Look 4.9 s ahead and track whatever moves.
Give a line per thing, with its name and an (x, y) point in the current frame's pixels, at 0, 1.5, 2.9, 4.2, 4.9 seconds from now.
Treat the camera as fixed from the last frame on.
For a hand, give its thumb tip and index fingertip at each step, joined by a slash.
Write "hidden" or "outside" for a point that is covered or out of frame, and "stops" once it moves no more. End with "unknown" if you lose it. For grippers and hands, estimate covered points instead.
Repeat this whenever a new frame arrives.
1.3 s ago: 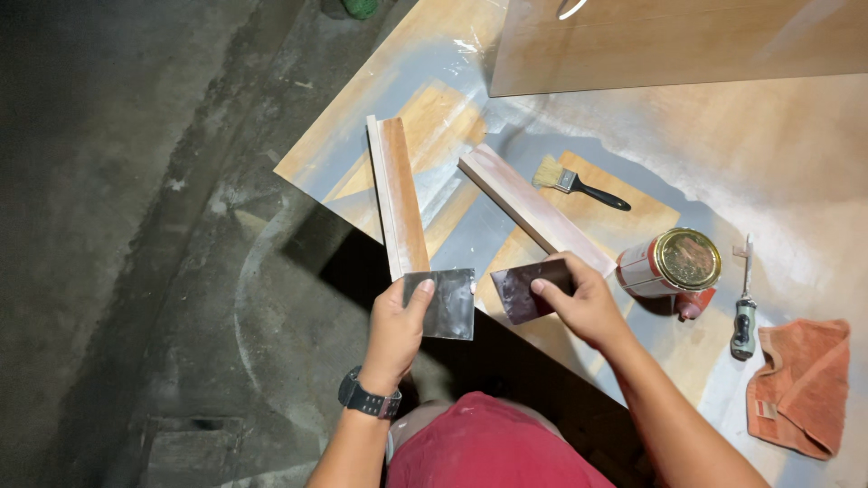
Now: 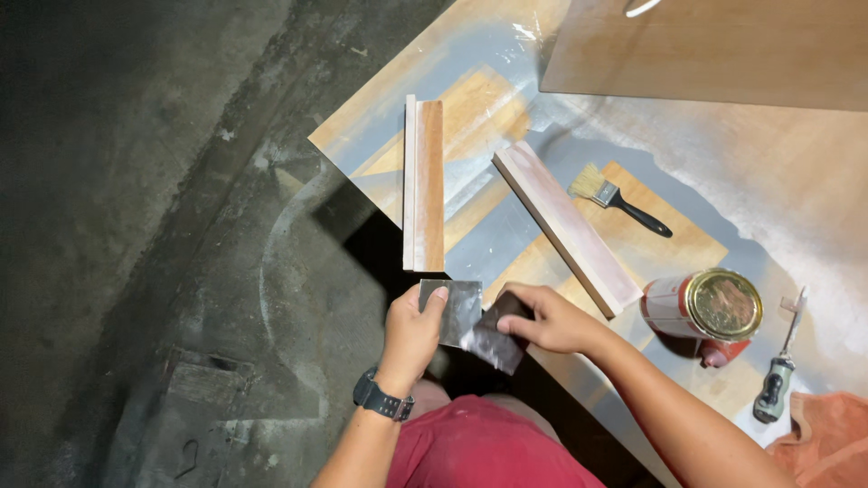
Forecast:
gray metal putty scraper: (452, 310) (430, 268) (428, 280) (445, 321) (440, 326)
dark metal putty scraper: (498, 333) (444, 118) (445, 144) (441, 221) (466, 145)
left hand: (439, 286)/(449, 290) (421, 269)/(422, 276) (417, 283)/(422, 290) (437, 319)/(443, 317) (430, 327)/(438, 328)
right hand: (498, 322)/(496, 314) (458, 124)/(441, 118) (466, 151)/(439, 145) (458, 230)/(440, 225) (473, 142)/(460, 134)

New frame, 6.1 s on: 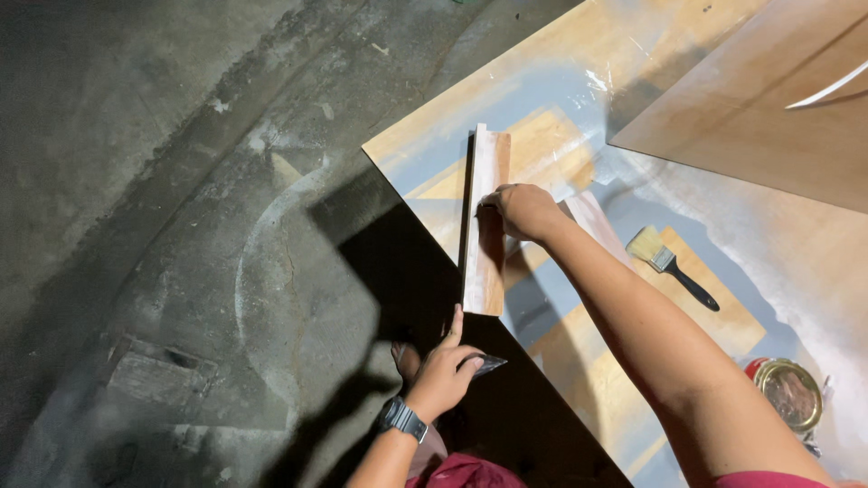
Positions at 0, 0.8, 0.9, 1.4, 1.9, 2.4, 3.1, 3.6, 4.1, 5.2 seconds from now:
gray metal putty scraper: (488, 363) (468, 358) (476, 362) (495, 369) (499, 368) (497, 370) (491, 374) (463, 373) (458, 437) (348, 385)
dark metal putty scraper: (490, 205) (491, 307) (512, 307) (546, 257) (516, 279) (510, 240) (506, 322) (533, 346) (513, 421) (385, 445)
left hand: (478, 361)/(482, 361) (474, 357)/(479, 352) (474, 359)/(480, 354) (489, 365)/(497, 360) (491, 365)/(498, 361) (490, 365)/(497, 361) (494, 366)/(500, 361) (452, 353)/(460, 355) (442, 417)/(449, 407) (326, 377)/(331, 402)
right hand: (507, 212)/(482, 208) (509, 321)/(486, 312) (534, 315)/(507, 298) (539, 253)/(538, 246) (519, 295)/(497, 281) (533, 253)/(510, 240) (523, 334)/(502, 325) (535, 334)/(535, 316) (503, 405)/(493, 384) outside/(382, 462)

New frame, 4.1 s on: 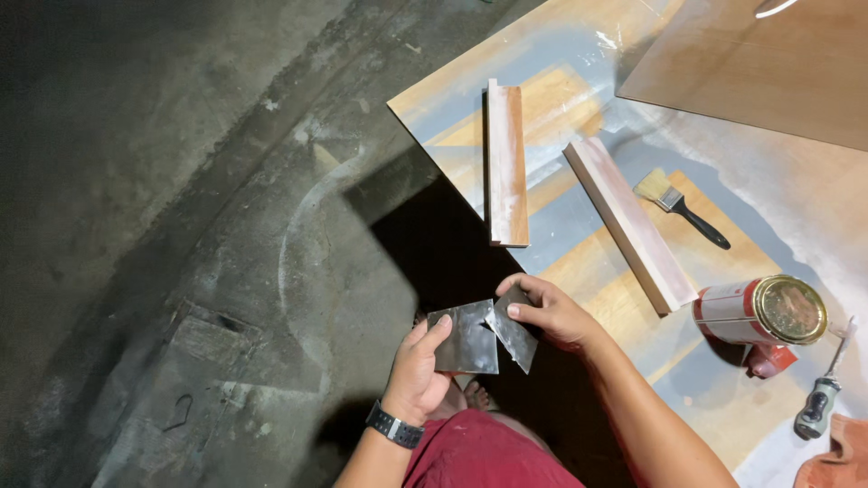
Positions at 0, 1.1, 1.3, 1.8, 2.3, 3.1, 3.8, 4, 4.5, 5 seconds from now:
gray metal putty scraper: (464, 338) (367, 277) (363, 272) (354, 291) (342, 292) (434, 337) (562, 465) outside outside outside
dark metal putty scraper: (515, 327) (391, 298) (376, 311) (383, 289) (357, 309) (463, 364) outside outside outside outside
left hand: (449, 318)/(457, 313) (348, 270)/(353, 290) (341, 268)/(351, 291) (339, 287)/(343, 314) (325, 295)/(335, 319) (422, 333)/(433, 351) (543, 447)/(561, 461) (557, 477)/outside outside outside
right hand: (505, 310)/(498, 296) (407, 331)/(389, 314) (385, 342)/(368, 316) (389, 313)/(377, 284) (361, 341)/(356, 305) (475, 418)/(453, 360) outside outside outside outside

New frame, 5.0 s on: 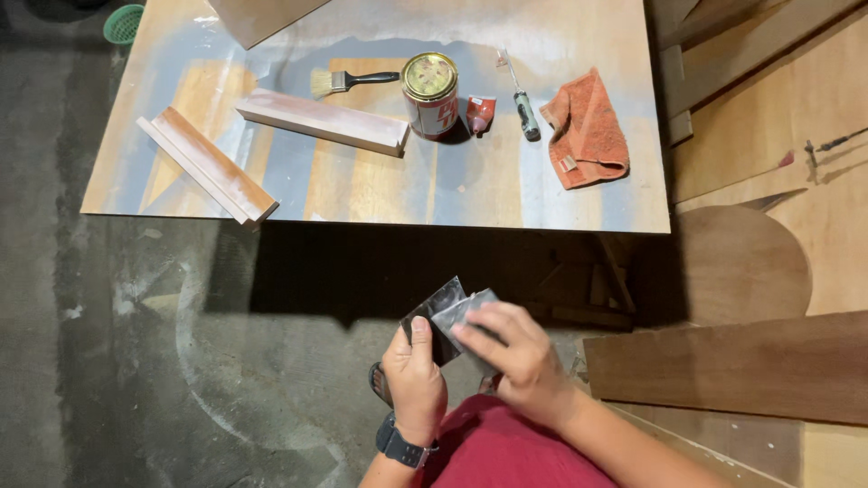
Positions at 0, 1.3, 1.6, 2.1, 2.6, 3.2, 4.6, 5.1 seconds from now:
gray metal putty scraper: (433, 314) (464, 372) (468, 373) (466, 357) (457, 327) (444, 304) (458, 343) (450, 357)
dark metal putty scraper: (468, 323) (486, 346) (497, 349) (492, 337) (540, 329) (541, 326) (488, 326) (462, 352)
left hand: (418, 321)/(440, 326) (468, 343)/(479, 392) (487, 354)/(484, 389) (476, 343)/(475, 361) (463, 340)/(464, 339) (430, 307)/(429, 301) (480, 353)/(481, 359) (453, 340)/(443, 372)
right hand: (475, 346)/(457, 327) (496, 373)/(480, 346) (513, 369)/(491, 343) (520, 362)/(489, 342) (541, 335)/(530, 316) (543, 333)/(530, 314) (501, 332)/(482, 313) (489, 414)/(457, 366)

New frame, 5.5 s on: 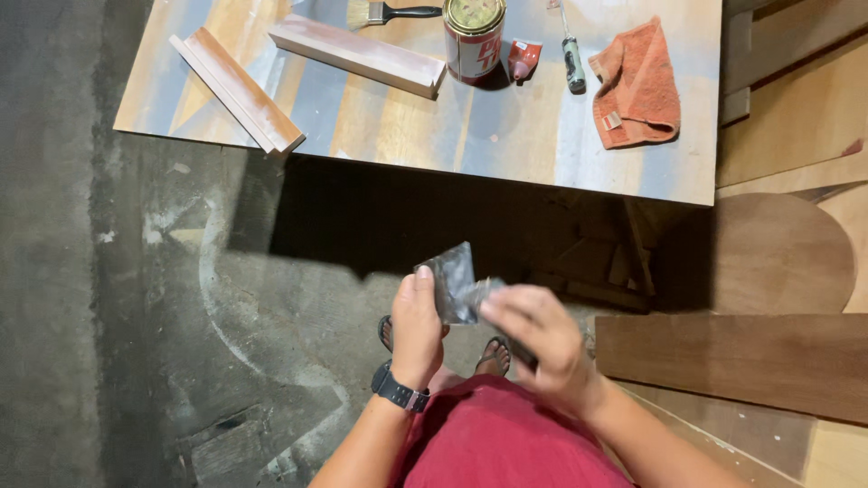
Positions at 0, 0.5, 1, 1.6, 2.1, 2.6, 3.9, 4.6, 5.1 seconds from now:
gray metal putty scraper: (449, 283) (458, 302) (466, 283) (449, 277) (460, 276) (456, 281) (471, 305) (475, 311) (472, 300)
dark metal putty scraper: (492, 310) (517, 259) (514, 279) (517, 289) (508, 298) (489, 305) (516, 316) (507, 298) (534, 277)
left hand: (428, 266)/(438, 292) (435, 284)/(434, 294) (454, 307)/(459, 316) (432, 272)/(430, 277) (443, 281)/(439, 280) (436, 288)/(440, 289) (456, 296)/(454, 288) (465, 309)/(461, 308) (461, 305)/(458, 303)
right hand: (506, 349)/(476, 308) (532, 272)/(510, 247) (531, 292)/(505, 268) (532, 297)/(505, 275) (523, 316)/(492, 286) (496, 346)/(478, 304) (521, 320)/(502, 307) (528, 318)/(503, 287) (537, 282)/(529, 261)

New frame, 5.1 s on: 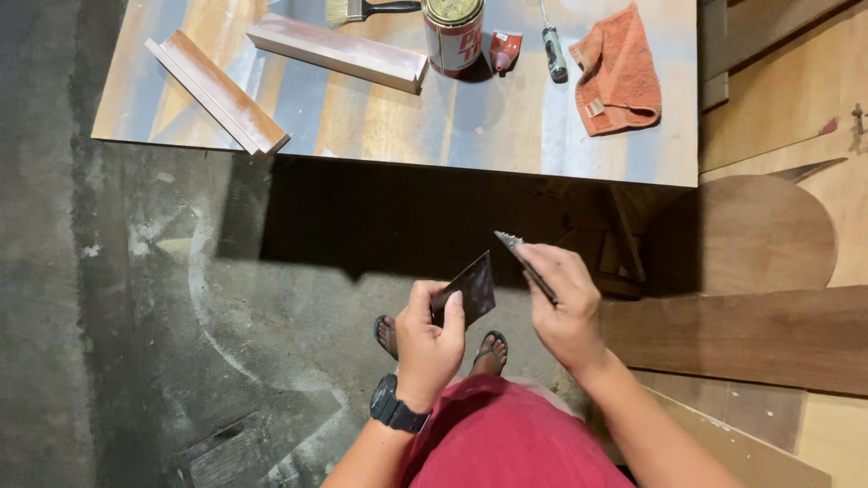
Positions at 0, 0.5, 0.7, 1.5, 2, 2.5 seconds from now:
gray metal putty scraper: (465, 291) (445, 270) (451, 266) (456, 272) (465, 280) (451, 275)
dark metal putty scraper: (525, 266) (525, 268) (481, 296) (483, 289) (491, 276) (515, 268)
left hand: (454, 297)/(451, 295) (429, 285)/(423, 286) (438, 289)/(432, 287) (448, 293)/(444, 292) (460, 294)/(456, 292) (437, 272)/(435, 261)
right hand: (529, 270)/(519, 250) (532, 278)/(520, 252) (496, 324)/(475, 290) (502, 317)/(478, 280) (513, 304)/(488, 268) (520, 280)/(503, 257)

